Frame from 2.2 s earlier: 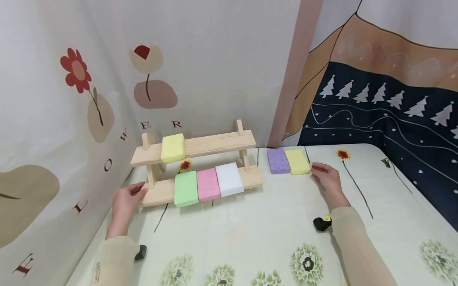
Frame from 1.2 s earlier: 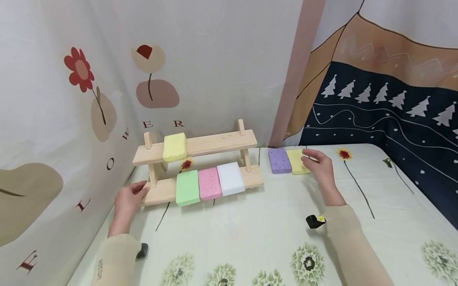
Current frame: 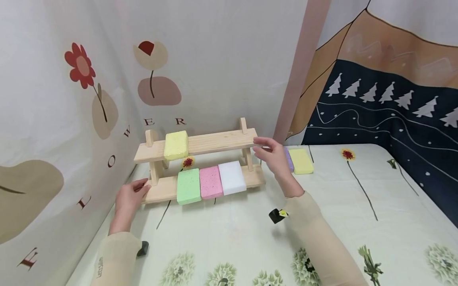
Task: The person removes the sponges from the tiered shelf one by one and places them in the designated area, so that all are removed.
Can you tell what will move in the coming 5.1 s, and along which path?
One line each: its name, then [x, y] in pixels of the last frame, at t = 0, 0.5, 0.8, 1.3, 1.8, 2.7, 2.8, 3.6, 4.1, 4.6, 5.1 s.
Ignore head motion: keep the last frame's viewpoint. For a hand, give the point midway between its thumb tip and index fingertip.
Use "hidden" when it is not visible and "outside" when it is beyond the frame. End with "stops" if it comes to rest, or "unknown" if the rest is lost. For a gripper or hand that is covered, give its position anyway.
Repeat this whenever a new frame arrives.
yellow sponge: [176, 145] [176, 145] [176, 145] [176, 145] [176, 145] [176, 145] [176, 146] [178, 147] [186, 150] [195, 151] [202, 154]
right hand: [248, 144] [227, 143] [217, 144] [206, 145] [195, 147] [181, 146] [180, 146] [181, 149] [191, 152] [201, 154] [209, 157]

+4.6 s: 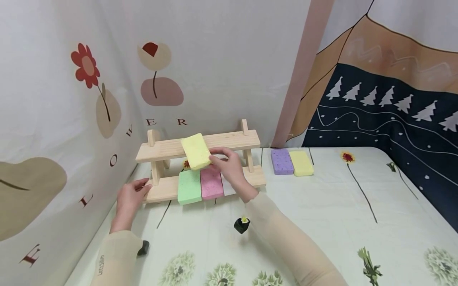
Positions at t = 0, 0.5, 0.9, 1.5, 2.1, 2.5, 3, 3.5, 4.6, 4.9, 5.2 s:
yellow sponge: [196, 151] [203, 155] [211, 157] [223, 158] [234, 158] [242, 158] [259, 156] [277, 152] [311, 145] [318, 146] [322, 148]
right hand: [202, 154] [211, 157] [218, 159] [231, 161] [242, 161] [251, 161] [268, 160] [287, 157] [321, 152] [327, 152] [332, 153]

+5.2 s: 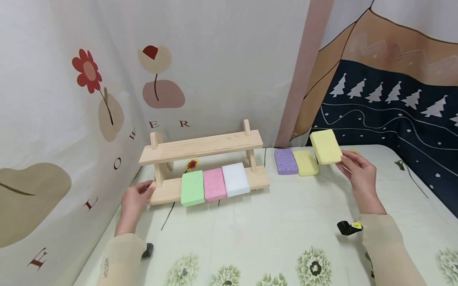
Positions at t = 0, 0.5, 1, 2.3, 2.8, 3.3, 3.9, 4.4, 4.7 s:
yellow sponge: [326, 147] [329, 153] [329, 159] [325, 163] stops
right hand: [336, 152] [338, 156] [338, 162] [333, 166] [331, 167] [335, 166] [340, 158] [326, 158] [313, 158]

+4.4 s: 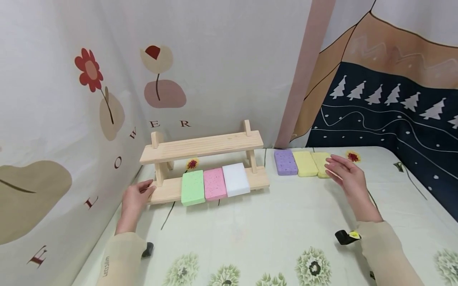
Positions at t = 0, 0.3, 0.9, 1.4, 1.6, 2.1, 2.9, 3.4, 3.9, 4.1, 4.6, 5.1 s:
white sponge: [236, 180] [236, 180] [236, 180] [236, 180] [236, 180] [236, 180] [236, 180] [235, 179] [236, 179] [238, 178] [242, 178] [251, 180]
right hand: [326, 158] [314, 159] [293, 163] [277, 168] [270, 170] [259, 175] [247, 181] [241, 182] [242, 181] [244, 181] [251, 180] [262, 182]

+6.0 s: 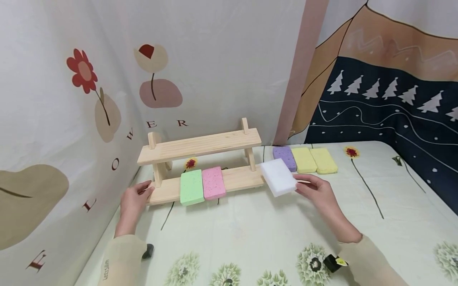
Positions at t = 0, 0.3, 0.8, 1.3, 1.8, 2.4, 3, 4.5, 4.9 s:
white sponge: [278, 177] [288, 176] [304, 177] [321, 178] [333, 181] [336, 184] stops
right hand: [290, 180] [298, 180] [315, 181] [332, 184] [343, 187] [346, 189] [348, 188] [349, 190] [348, 183]

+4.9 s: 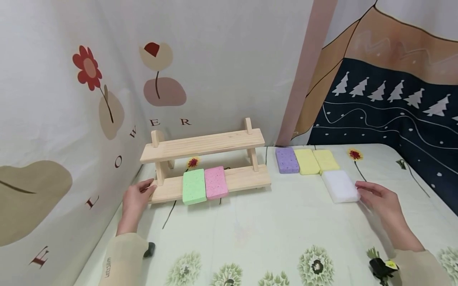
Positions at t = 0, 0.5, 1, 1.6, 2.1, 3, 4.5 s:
right hand: [351, 186] [344, 178] [329, 177] [308, 177] [289, 179] [261, 179] [228, 184]

